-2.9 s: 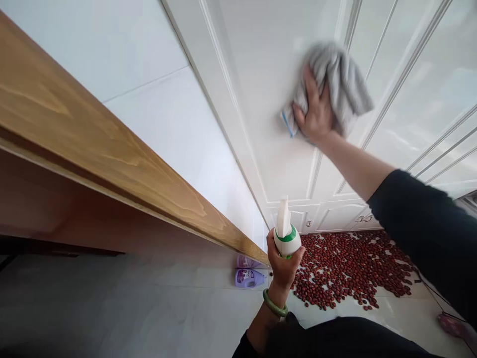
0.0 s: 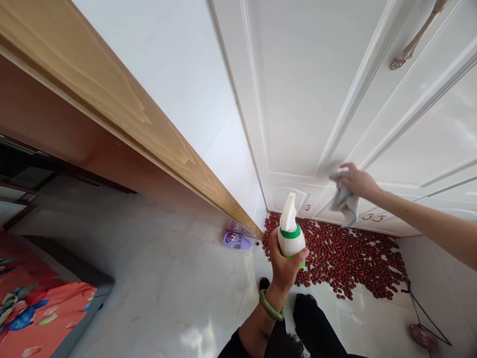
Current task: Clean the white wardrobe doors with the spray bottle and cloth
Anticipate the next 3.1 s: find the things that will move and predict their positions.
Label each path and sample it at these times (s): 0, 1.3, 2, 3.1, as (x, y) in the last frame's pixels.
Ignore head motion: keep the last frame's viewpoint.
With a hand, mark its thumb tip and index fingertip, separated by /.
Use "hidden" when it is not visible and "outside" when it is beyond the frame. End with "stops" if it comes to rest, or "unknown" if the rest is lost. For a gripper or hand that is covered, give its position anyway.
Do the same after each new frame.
white and green spray bottle: (290, 236) (274, 215) (267, 224) (266, 221)
gray cleaning cloth: (344, 196) (341, 161) (296, 175) (348, 198)
left hand: (306, 248)/(286, 232) (279, 224)/(270, 212) (273, 231)/(266, 218) (271, 228)/(263, 219)
right hand: (338, 170)/(337, 163) (327, 165)/(339, 149) (288, 182)/(290, 171) (350, 205)/(345, 197)

